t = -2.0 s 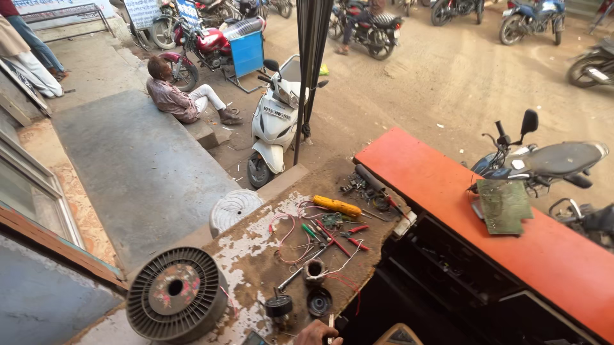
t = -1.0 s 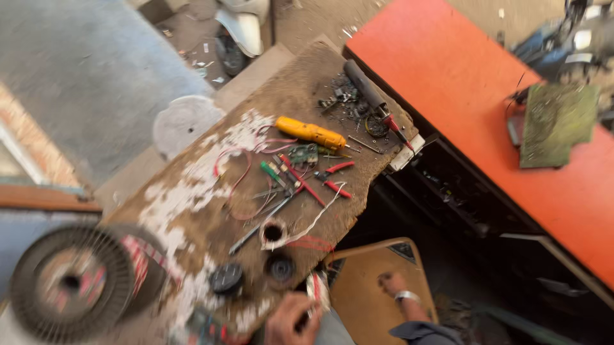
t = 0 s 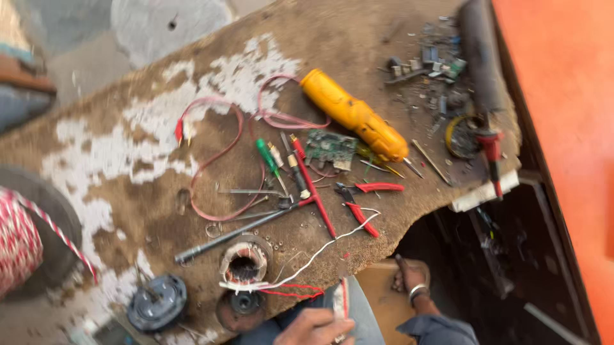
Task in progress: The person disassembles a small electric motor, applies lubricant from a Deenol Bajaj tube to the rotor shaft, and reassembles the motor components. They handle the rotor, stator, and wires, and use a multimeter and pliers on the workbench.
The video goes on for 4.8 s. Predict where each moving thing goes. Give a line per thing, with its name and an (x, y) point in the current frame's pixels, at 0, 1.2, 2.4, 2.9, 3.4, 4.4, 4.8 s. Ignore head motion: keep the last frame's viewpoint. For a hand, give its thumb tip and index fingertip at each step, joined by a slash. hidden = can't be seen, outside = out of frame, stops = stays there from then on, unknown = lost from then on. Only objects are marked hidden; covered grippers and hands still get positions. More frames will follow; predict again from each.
red and white Deenol Bajaj oil sachet: (341, 305) outside (278, 326) (307, 248) (309, 245) (294, 277) (293, 269)
round black metal motor end cover: (242, 307) (242, 307) (242, 307) (242, 307) (273, 313) (285, 319) (274, 320)
left hand: (353, 329)/(351, 321) outside outside (304, 285)/(230, 303) (301, 329)/outside (315, 333)/outside (303, 329)/outside
right hand: (391, 243)/(391, 262) (380, 279)/(388, 296) (311, 292)/(301, 276) (336, 242)/(321, 247) (340, 235)/(324, 239) (326, 263)/(318, 258) (334, 258)/(322, 264)

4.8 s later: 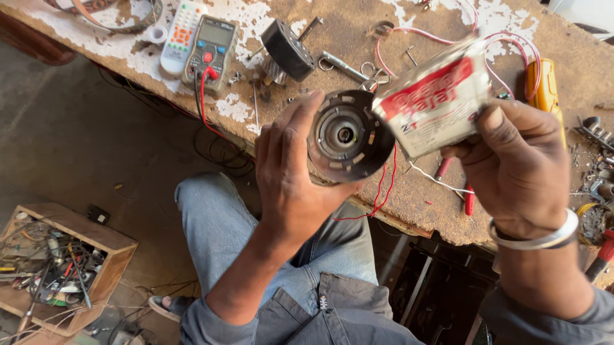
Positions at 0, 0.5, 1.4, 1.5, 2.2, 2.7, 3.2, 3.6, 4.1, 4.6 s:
red and white Deenol Bajaj oil sachet: (434, 101) (450, 72) (389, 102) (388, 103) (387, 109) (388, 106) (393, 101) (398, 96) (392, 82) (391, 84)
round black metal motor end cover: (349, 136) (318, 100) (341, 106) (341, 105) (341, 108) (340, 108) (337, 118) (348, 132) (355, 136) (359, 133)
left hand: (370, 166)/(314, 98) (347, 132)/(283, 73) (348, 111)/(332, 88) (347, 107)/(329, 88) (345, 114)/(327, 96) (356, 111)/(324, 94) (367, 137)/(308, 93) (376, 161)/(319, 93) (377, 172)/(323, 100) (382, 175)/(325, 96)
right hand: (496, 117)/(474, 116) (486, 98)/(465, 98) (445, 118)/(427, 110) (444, 119)/(428, 110) (446, 122)/(435, 115) (443, 119)/(434, 116) (458, 117)/(444, 111) (465, 110)/(448, 110) (457, 100)/(442, 100) (460, 97)/(447, 96)

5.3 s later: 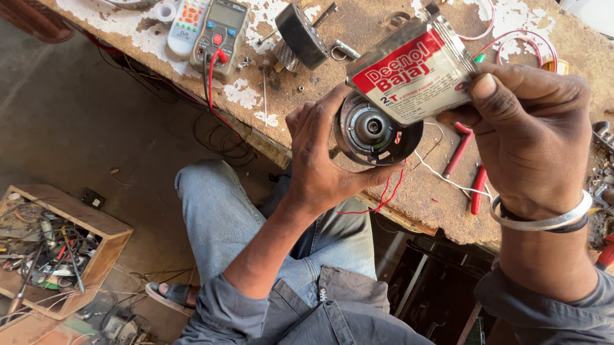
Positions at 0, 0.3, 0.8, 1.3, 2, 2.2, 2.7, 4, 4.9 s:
red and white Deenol Bajaj oil sachet: (413, 71) (411, 71) (396, 66) (398, 65) (399, 70) (398, 69) (395, 69) stops
left hand: (399, 170)/(345, 89) (403, 171)/(348, 87) (404, 168)/(349, 88) (405, 167)/(348, 86) (406, 174)/(349, 87) (407, 173)/(351, 86) (407, 174)/(356, 92) (405, 183)/(354, 95) (405, 180)/(352, 94)
right hand: (488, 86)/(470, 86) (487, 85)/(471, 84) (473, 84)/(456, 86) (476, 86)/(458, 85) (476, 88)/(461, 84) (474, 87)/(458, 84) stops

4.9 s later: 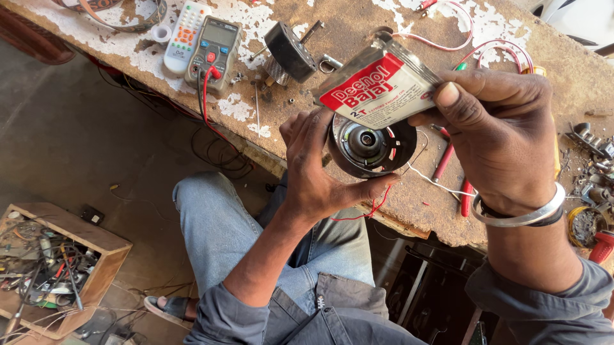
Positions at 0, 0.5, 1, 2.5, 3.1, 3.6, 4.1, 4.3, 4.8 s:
red and white Deenol Bajaj oil sachet: (375, 85) (371, 88) (365, 91) (358, 92) (366, 91) (438, 45) (511, 43) (546, 51) outside
round black metal motor end cover: (371, 138) (370, 138) (371, 137) (371, 135) (367, 138) (314, 108) (308, 126) (306, 129) (313, 148)
left hand: (392, 185)/(338, 106) (392, 188)/(341, 111) (392, 187)/(347, 112) (391, 180)/(341, 108) (388, 181)/(337, 110) (330, 145)/(307, 70) (328, 146)/(300, 86) (335, 145)/(306, 89) (400, 169)/(381, 131)
right hand: (446, 94)/(435, 92) (441, 95)/(429, 93) (434, 97)/(422, 96) (429, 97)/(418, 95) (443, 101)/(425, 95) (444, 77)/(432, 63) (511, 86)/(492, 81) (534, 101)/(518, 92) (590, 201)/(569, 202)

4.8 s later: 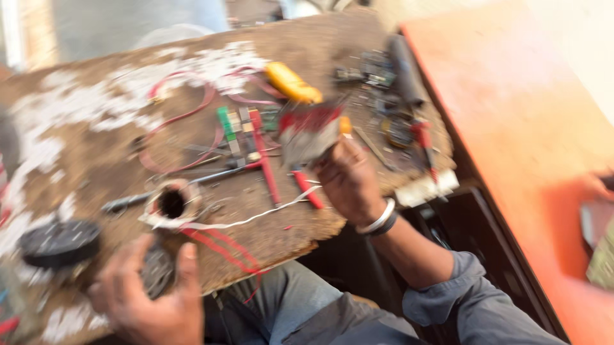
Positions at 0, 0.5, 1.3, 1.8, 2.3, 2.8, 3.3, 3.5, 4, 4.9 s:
red and white Deenol Bajaj oil sachet: (311, 132) (345, 201) outside outside outside stops
round black metal motor end cover: (153, 269) (136, 265) (136, 265) (136, 265) (136, 265) (88, 283) (103, 313) (120, 300) (137, 313) outside
left hand: (201, 243)/(153, 236) (330, 220)/(318, 214) (144, 311)/(110, 304) outside (130, 314)/(64, 319) (81, 306)/(29, 291) outside/(72, 308) outside/(88, 302) outside/(112, 299) outside/(75, 311)
right hand: (337, 145)/(331, 154) (358, 208)/(345, 201) (78, 112)/(81, 113) outside (140, 222)/(115, 211) (215, 290)/(183, 245) (193, 311)/(124, 280) (164, 333)/(77, 311) (179, 338)/(105, 342) (219, 299)/(173, 255)

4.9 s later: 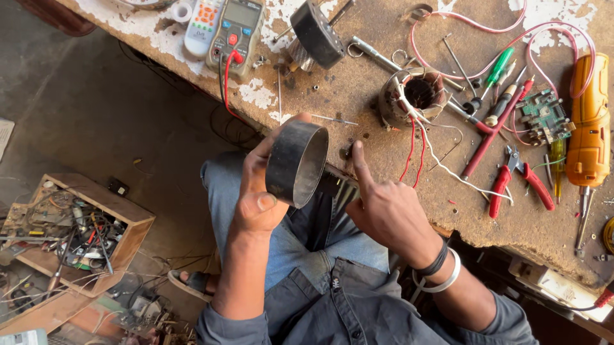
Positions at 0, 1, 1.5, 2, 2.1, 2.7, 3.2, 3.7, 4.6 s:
round black metal motor end cover: (296, 164) (325, 161) (333, 174) (303, 147) (310, 144) (319, 164) (272, 166) (282, 187) (322, 217)
left hand: (270, 196)/(301, 118) (340, 190)/(283, 111) (352, 209)/(293, 116) (254, 153)/(313, 122) (264, 152)/(315, 123) (265, 159)/(325, 138) (240, 187)/(272, 151) (270, 221)/(283, 169) (273, 243)/(333, 190)
right hand: (358, 203)/(366, 140) (364, 194)/(334, 164) (376, 190)/(341, 177) (412, 207)/(395, 161) (393, 206)/(379, 168) (343, 202)/(320, 175) (373, 195)/(381, 147) (336, 197)/(348, 150) (327, 243)/(323, 214)

